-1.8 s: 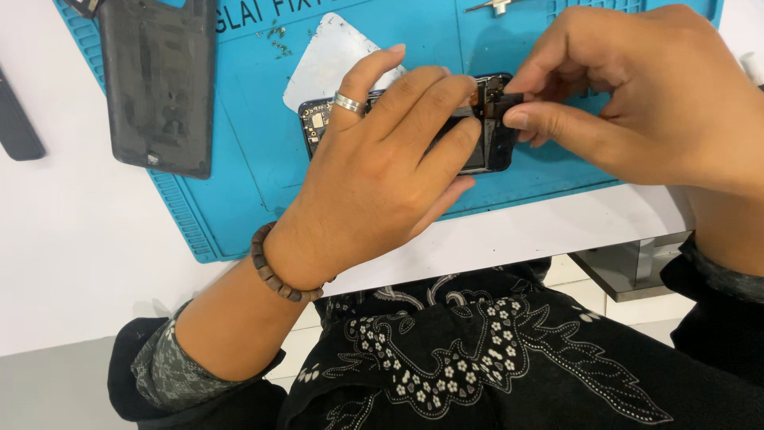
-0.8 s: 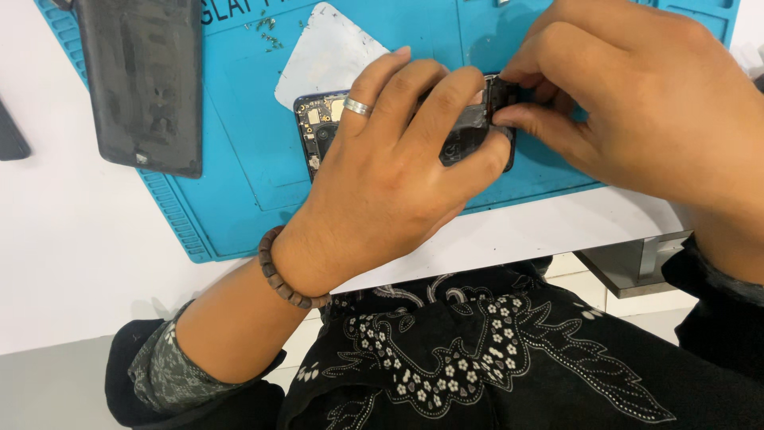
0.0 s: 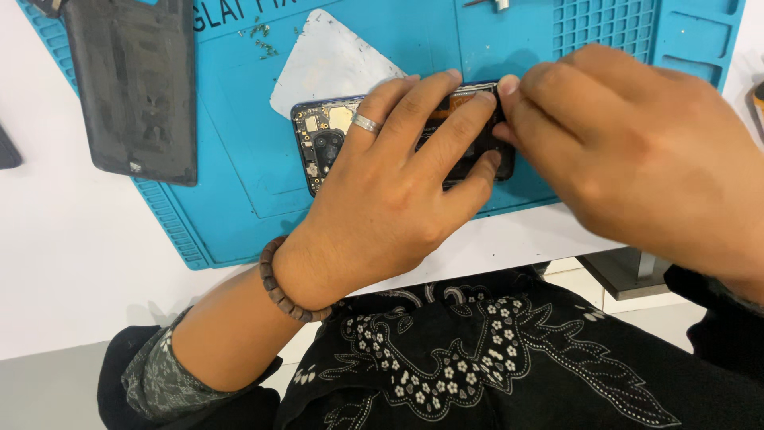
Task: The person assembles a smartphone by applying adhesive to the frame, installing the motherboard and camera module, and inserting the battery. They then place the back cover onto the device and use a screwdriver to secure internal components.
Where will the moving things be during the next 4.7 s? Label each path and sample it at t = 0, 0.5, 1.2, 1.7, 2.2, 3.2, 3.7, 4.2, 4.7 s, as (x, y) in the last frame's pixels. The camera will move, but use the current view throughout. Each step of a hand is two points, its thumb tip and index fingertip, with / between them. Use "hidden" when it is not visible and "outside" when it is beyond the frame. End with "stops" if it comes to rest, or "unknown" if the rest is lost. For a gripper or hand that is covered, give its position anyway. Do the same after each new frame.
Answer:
opened smartphone: (403, 139) (424, 141) (419, 142) (444, 133) (434, 144) (448, 133) stops
small black speaker module: (501, 110) (512, 127) (493, 114) (513, 113) (506, 118) hidden hidden hidden hidden
black motherboard cover with graphite flap: (48, 6) (48, 6) hidden hidden (388, 71) (422, 135) (416, 134) stops
right hand: (510, 112)/(535, 102) (517, 117)/(522, 108) (506, 120)/(504, 97) (515, 105)/(526, 92) (524, 87)/(522, 47) (423, 128)/(411, 93) (435, 145)/(416, 91) (432, 157)/(416, 98) (443, 160)/(412, 94)

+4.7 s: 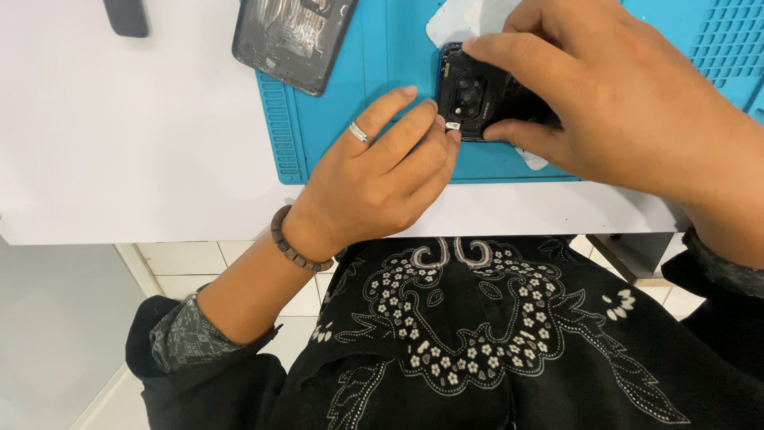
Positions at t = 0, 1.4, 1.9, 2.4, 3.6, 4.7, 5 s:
opened smartphone: (513, 96) (503, 112) (501, 115) (499, 120) (503, 131) (538, 77) (533, 77)
black motherboard cover with graphite flap: (475, 93) (472, 111) (469, 112) (467, 117) (469, 130) (492, 74) (489, 70)
left hand: (456, 136)/(446, 148) (436, 136)/(426, 150) (419, 137)/(439, 115) (423, 131)/(438, 95) (436, 164)/(457, 85) (468, 139)/(431, 0) (472, 125)/(448, 0)
right hand: (502, 126)/(479, 40) (493, 135)/(472, 66) (486, 139)/(475, 54) (481, 145)/(463, 60) (477, 158)/(492, 89) (489, 130)/(534, 8) (488, 140)/outside

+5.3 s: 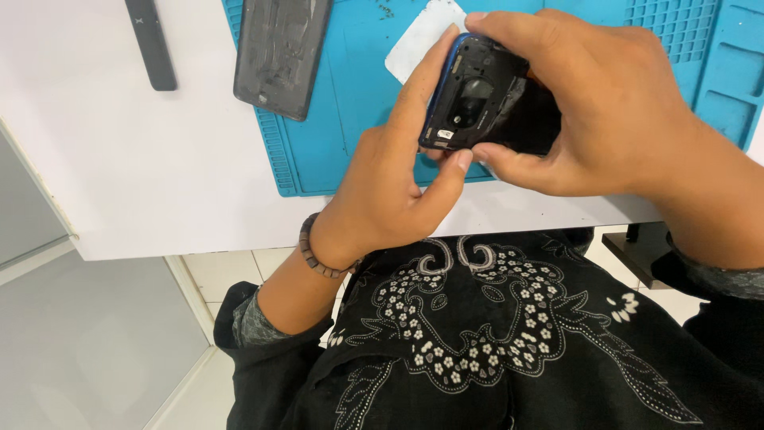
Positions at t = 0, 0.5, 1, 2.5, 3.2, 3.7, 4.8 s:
opened smartphone: (507, 105) (505, 98) (500, 98) (566, 46) (587, 113) (515, 136) (452, 132)
black motherboard cover with graphite flap: (477, 96) (477, 89) (472, 87) (533, 34) (546, 109) (472, 139) (403, 137)
pale gray flat sheet: (424, 42) (424, 42) (424, 42) (451, 95) (420, 109) (218, 94) (116, 169)
left hand: (464, 155)/(449, 43) (450, 142)/(452, 32) (424, 155)/(442, 24) (446, 136)/(466, 38) (438, 145)/(409, 59) (208, 78)/(170, 68) outside/(325, 12)
right hand: (478, 145)/(482, 21) (480, 138)/(475, 20) (478, 146)/(469, 8) (535, 132)/outside (561, 165)/(557, 29) (491, 173)/(481, 82) outside

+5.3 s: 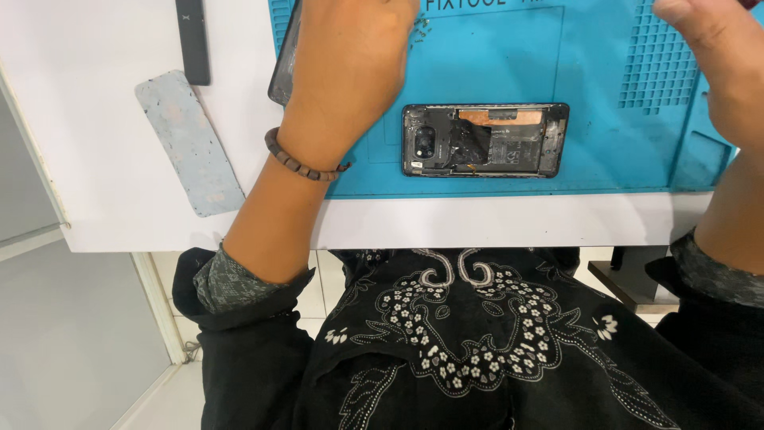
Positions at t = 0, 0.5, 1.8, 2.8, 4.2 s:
silver precision screwdriver: (651, 14) (643, 11) (580, 140) (531, 120) (564, 77)
left hand: (367, 23)/(388, 26) (387, 20)/(397, 23) (443, 124)/(425, 87) (426, 85)/(416, 68) (469, 127)/(459, 130)
right hand: (687, 8)/outside (699, 25)/(656, 40) (552, 150)/(616, 150) (508, 127)/(539, 95) (537, 82)/(583, 42)

